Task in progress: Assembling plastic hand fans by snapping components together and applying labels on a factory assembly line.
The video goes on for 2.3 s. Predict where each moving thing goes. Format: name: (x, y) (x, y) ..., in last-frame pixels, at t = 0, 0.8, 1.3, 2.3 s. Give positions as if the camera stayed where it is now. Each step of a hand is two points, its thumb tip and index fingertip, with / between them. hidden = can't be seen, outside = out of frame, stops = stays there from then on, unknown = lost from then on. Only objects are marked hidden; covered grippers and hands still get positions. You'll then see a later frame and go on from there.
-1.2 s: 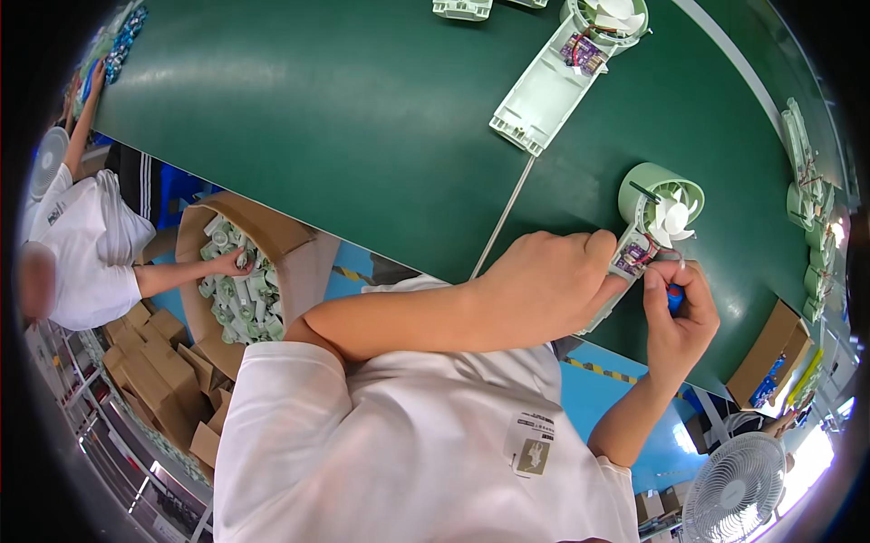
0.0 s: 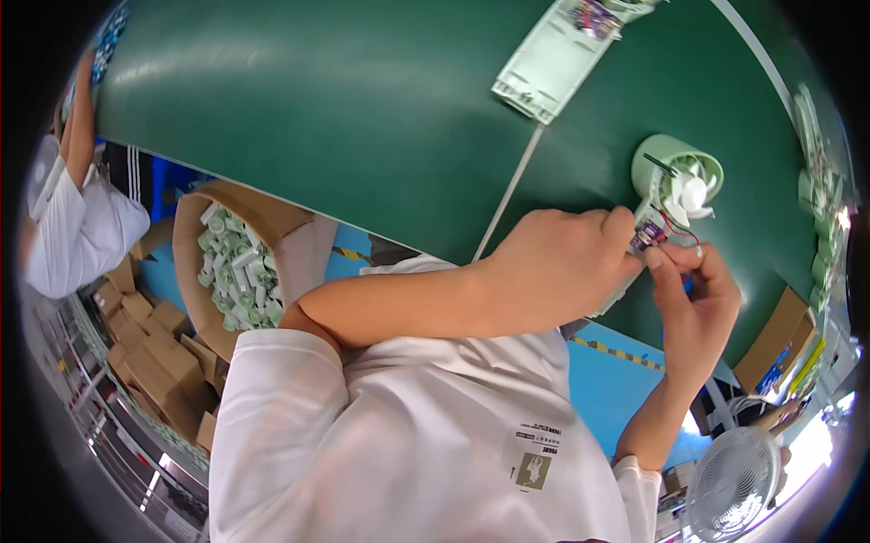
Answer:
blue battery with wires: (687, 285) (649, 293) (649, 300) (653, 286)
left hand: (629, 270)/(608, 242) (653, 258)/(678, 244) (636, 280)/(652, 268) (623, 267)/(618, 207)
right hand: (652, 254)/(660, 259) (684, 245)/(663, 246) (674, 251)/(658, 258) (666, 246)/(669, 241)

